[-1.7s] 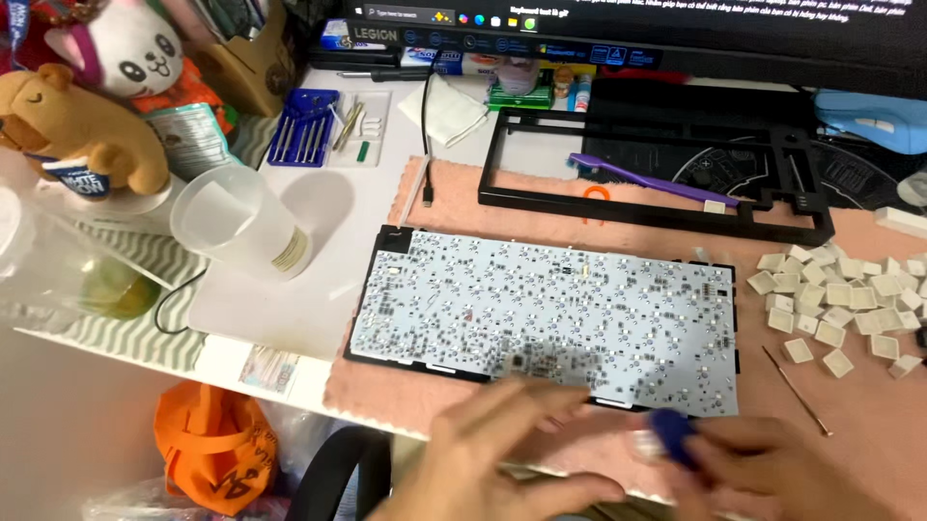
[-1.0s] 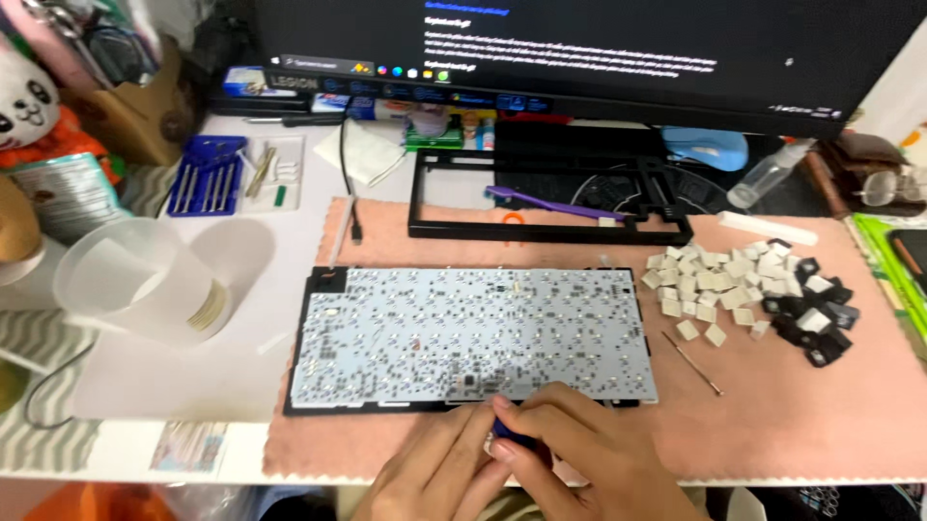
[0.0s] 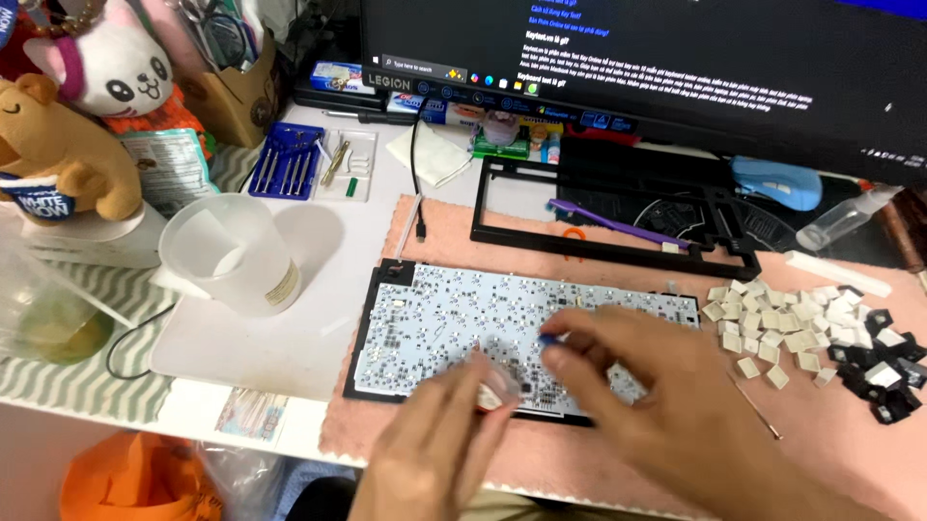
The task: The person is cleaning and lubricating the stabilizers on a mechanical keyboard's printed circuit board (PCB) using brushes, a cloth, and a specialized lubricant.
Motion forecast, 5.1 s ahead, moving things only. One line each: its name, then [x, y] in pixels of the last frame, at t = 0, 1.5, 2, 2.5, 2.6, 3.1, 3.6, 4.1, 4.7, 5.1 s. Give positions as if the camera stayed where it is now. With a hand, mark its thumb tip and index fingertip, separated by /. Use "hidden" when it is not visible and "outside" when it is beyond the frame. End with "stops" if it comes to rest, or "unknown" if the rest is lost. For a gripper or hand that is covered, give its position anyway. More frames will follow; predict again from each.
small clear jar with red contents: [495, 388] [423, 331] [432, 345] [421, 299] [448, 264] [465, 243] stops
dark blue jar lid: [549, 340] [572, 268] stops
thin metal screwdriver: [756, 408] hidden [590, 343] [718, 301] [722, 317] [741, 387] stops
clear spray bottle: [843, 219] [843, 219] [843, 219] [843, 219] [843, 219] [843, 219] outside [610, 372] [525, 352] [862, 329]
left hand: [516, 425]/[487, 359] [446, 348]/[416, 309] [453, 361]/[418, 323] [437, 317]/[412, 274] [466, 287]/[439, 240] [475, 261]/[466, 254] [457, 241]/[446, 212] [440, 372]/[477, 311] [467, 373]/[466, 315] [509, 378]/[507, 325]
right hand: [548, 363]/[534, 330] [767, 417]/[753, 389] [586, 351]/[569, 334] [734, 309]/[727, 307] [764, 331]/[764, 332] [872, 268]/[888, 271] outside [599, 402]/[566, 314] [519, 378]/[494, 327] [831, 364]/[866, 297]

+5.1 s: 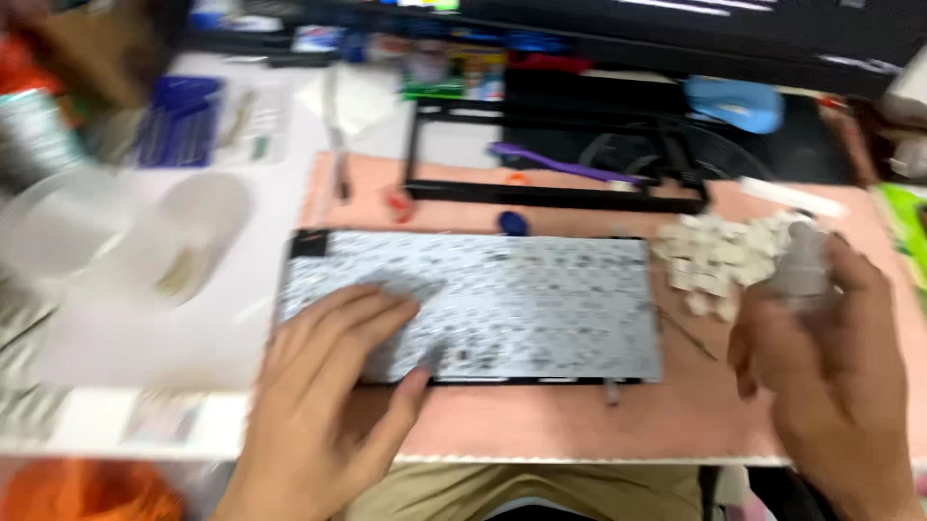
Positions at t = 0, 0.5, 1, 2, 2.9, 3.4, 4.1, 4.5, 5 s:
clear spray bottle: [801, 275] [799, 318] [788, 314] [831, 288] [821, 140] [834, 131] hidden hidden hidden
purple toothbrush: [568, 165] [568, 165] [568, 165] [568, 165] [568, 165] [567, 173] [481, 269] [474, 334] [465, 325]
left hand: [421, 373]/[414, 313] [598, 241]/[599, 219] [655, 195]/[627, 210] [802, 237]/[798, 240] [510, 195]/[501, 200] [508, 188]/[497, 147] [385, 292]/[372, 221] [397, 385]/[299, 258] [396, 380]/[298, 259]
right hand: [770, 315]/[806, 239] [781, 345]/[807, 273] [762, 333]/[783, 272] [788, 288]/[836, 245] [808, 139]/[856, 123] [863, 178]/[901, 146] [485, 286]/[472, 265] [472, 346]/[463, 331] [459, 333]/[458, 331]

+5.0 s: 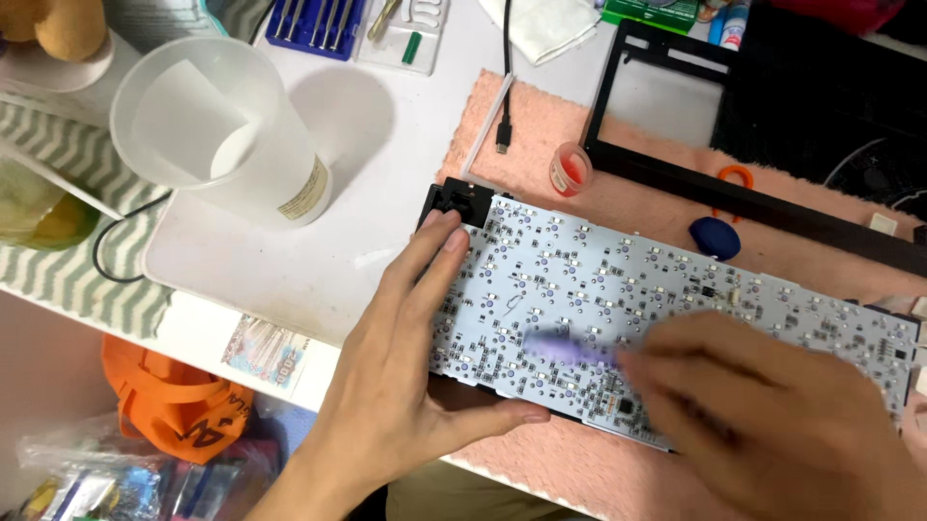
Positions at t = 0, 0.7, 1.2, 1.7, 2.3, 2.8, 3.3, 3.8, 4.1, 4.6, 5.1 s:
purple toothbrush: [630, 362] [645, 347] [662, 348] [650, 332] [655, 334] [636, 374] [661, 388] [631, 410] [641, 351] [661, 345] [670, 363]
right hand: [635, 382]/[631, 376] [664, 364]/[654, 354] [687, 364]/[671, 340] [663, 340]/[658, 342] [667, 345]/[654, 339] [646, 393]/[636, 383] [669, 400]/[660, 395] [629, 420]/[624, 427] [649, 370]/[634, 348] [669, 372]/[653, 354] [672, 375]/[652, 353]

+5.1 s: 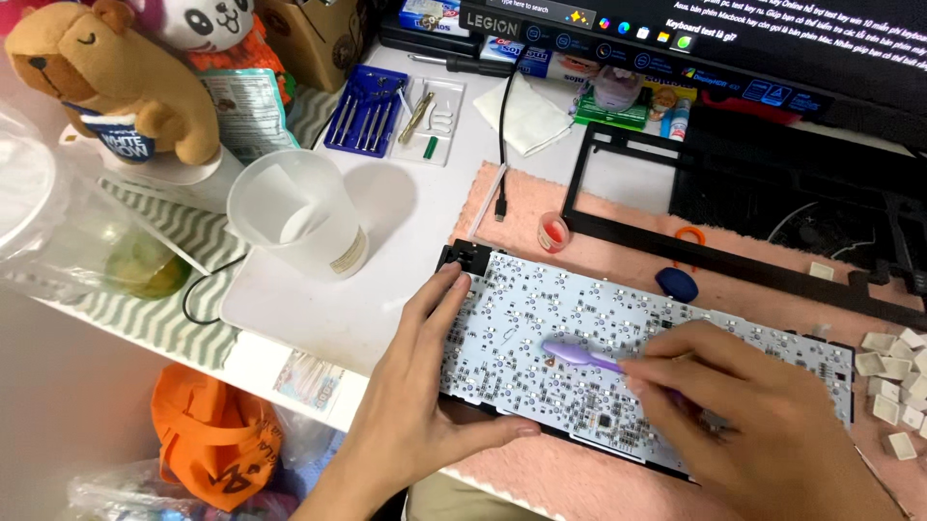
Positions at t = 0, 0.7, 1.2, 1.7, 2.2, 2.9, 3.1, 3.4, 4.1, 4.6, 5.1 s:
purple toothbrush: [632, 370] [629, 375] [605, 513] [650, 415] [634, 427] [607, 485] [593, 413] [584, 437] outside [588, 497] [611, 406]
left hand: [533, 431]/[465, 277] [532, 430]/[466, 278] [529, 455]/[473, 287] [531, 451]/[480, 288] [465, 389]/[471, 290] [486, 374]/[471, 287] [470, 372]/[489, 300] [473, 369]/[491, 303] [475, 372]/[492, 305] [521, 446]/[489, 302] [529, 433]/[497, 305]
right hand: [639, 384]/[622, 368] [637, 391]/[617, 374] [612, 514]/[598, 505] [666, 429]/[664, 424] [659, 450]/[638, 432] outside [614, 440]/[585, 418] [597, 452]/[580, 440] outside [618, 510]/[585, 483] [619, 425]/[600, 411]

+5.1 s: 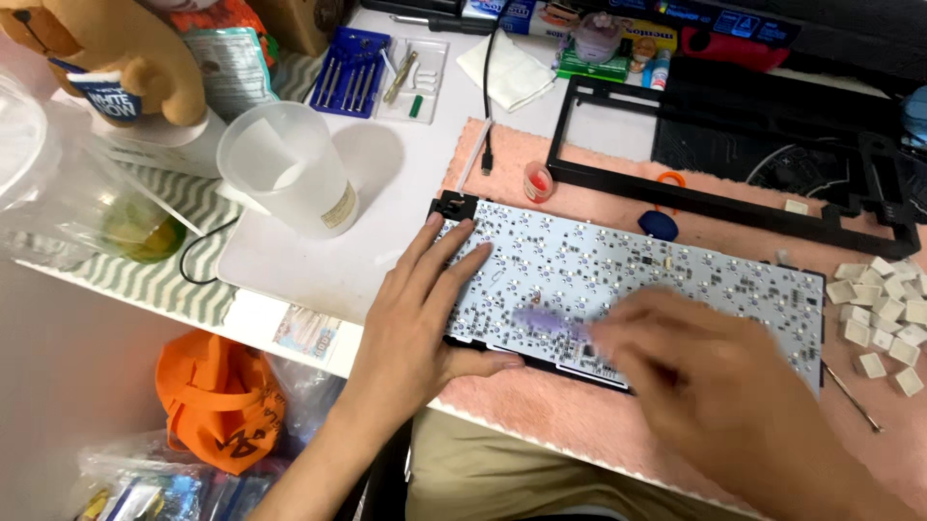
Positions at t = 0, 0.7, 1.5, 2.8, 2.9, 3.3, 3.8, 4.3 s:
purple toothbrush: [597, 333] [614, 296] [603, 338] [582, 332] [579, 369] [572, 382] [618, 347] [580, 456]
right hand: [604, 349]/[586, 340] [630, 301]/[603, 301] [606, 345]/[595, 338] [599, 368]/[571, 333] [596, 397]/[583, 370] [595, 406]/[571, 390] [649, 381]/[618, 359] [596, 479]/[577, 438]

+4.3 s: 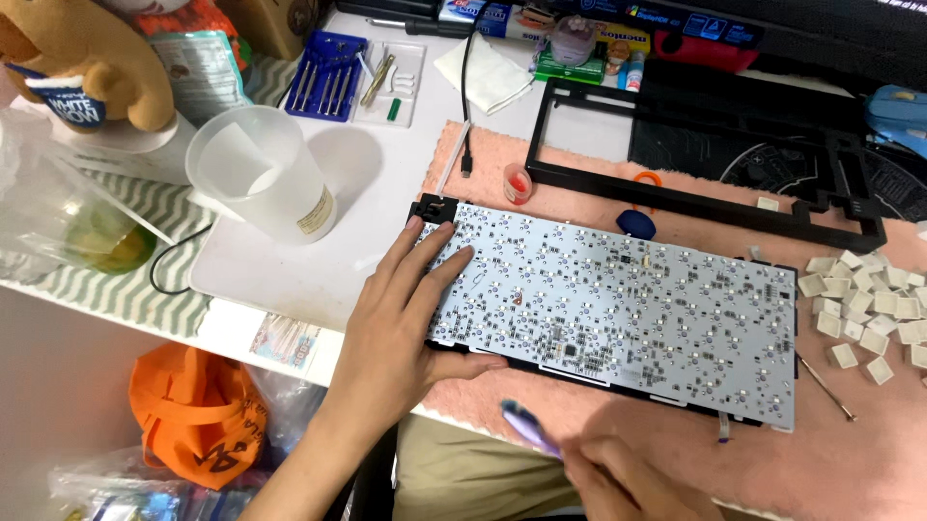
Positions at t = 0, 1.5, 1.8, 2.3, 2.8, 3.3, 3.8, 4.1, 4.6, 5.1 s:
purple toothbrush: [562, 456] [607, 336] [594, 326] [593, 325] [584, 353] [602, 315] [576, 332] [571, 439] [604, 329] [595, 321]
right hand: [578, 478]/[559, 438] [612, 361]/[602, 349] [602, 346]/[597, 352] [604, 346]/[599, 354] [593, 366]/[585, 361] [616, 321]/[571, 308] [588, 355]/[561, 331] [575, 476]/[562, 417] [617, 339]/[608, 338] [608, 346]/[585, 325]

